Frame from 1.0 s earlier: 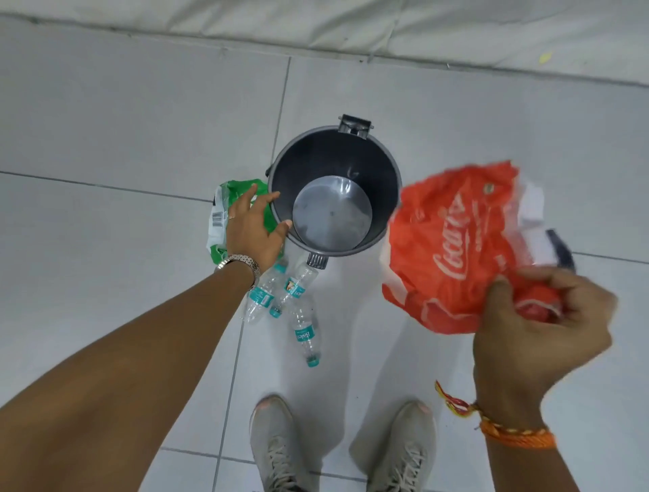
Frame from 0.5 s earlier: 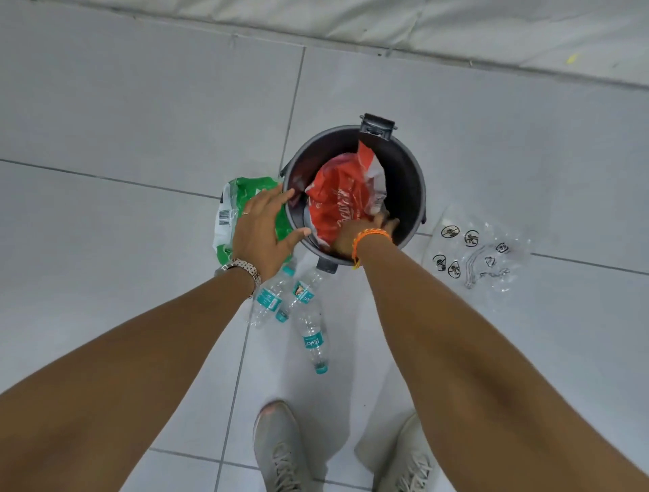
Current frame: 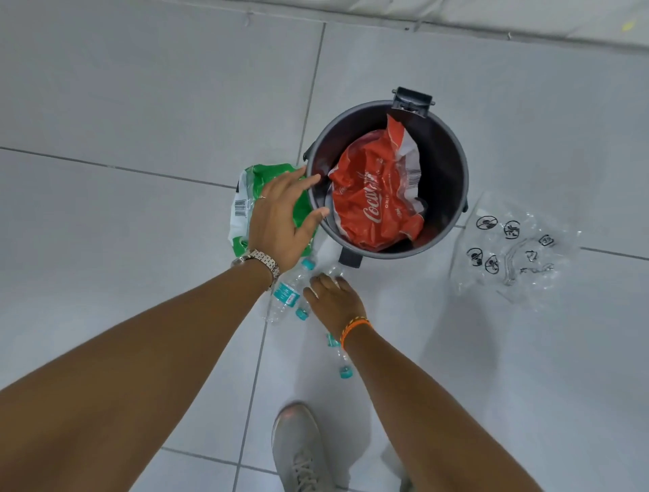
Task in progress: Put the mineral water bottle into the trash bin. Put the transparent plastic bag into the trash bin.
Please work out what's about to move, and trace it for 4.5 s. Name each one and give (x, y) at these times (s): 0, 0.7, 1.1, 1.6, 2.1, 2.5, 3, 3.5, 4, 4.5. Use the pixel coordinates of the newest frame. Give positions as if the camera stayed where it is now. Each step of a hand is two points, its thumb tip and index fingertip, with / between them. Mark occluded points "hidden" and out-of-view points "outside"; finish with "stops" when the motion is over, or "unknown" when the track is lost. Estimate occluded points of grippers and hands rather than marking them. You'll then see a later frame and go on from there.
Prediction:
clear water bottle with teal label: (320, 290) (407, 191) (367, 199) (367, 199) (367, 199) (367, 199) (367, 199) hidden hidden hidden
clear water bottle with teal label: (338, 347) (338, 347) (338, 347) (487, 240) (394, 193) (394, 193) hidden hidden hidden hidden
transparent printed plastic bag: (515, 254) (515, 254) (515, 254) (515, 254) (515, 254) (476, 270) (397, 141) (384, 177) stops
clear water bottle with teal label: (289, 291) (289, 291) (289, 291) (289, 291) (289, 291) (289, 291) (289, 291) (289, 291) (297, 289) (409, 174)
left hand: (326, 206)/(314, 178) (327, 205)/(316, 185) (323, 205)/(316, 186) (324, 205)/(316, 185) (322, 205)/(316, 184) (320, 206)/(314, 183) (323, 205)/(315, 182) (303, 225)/(289, 199) (307, 305)/(290, 282) (407, 138)/(361, 141)
right hand: (321, 302)/(309, 282) (403, 227)/(440, 186) (345, 381)/(325, 348) (460, 247)/(552, 215) (475, 288)/(511, 248) (489, 288)/(489, 270) (405, 176)/(389, 138) (411, 157)/(415, 157) (432, 177)/(435, 160) (482, 162)/(467, 150)

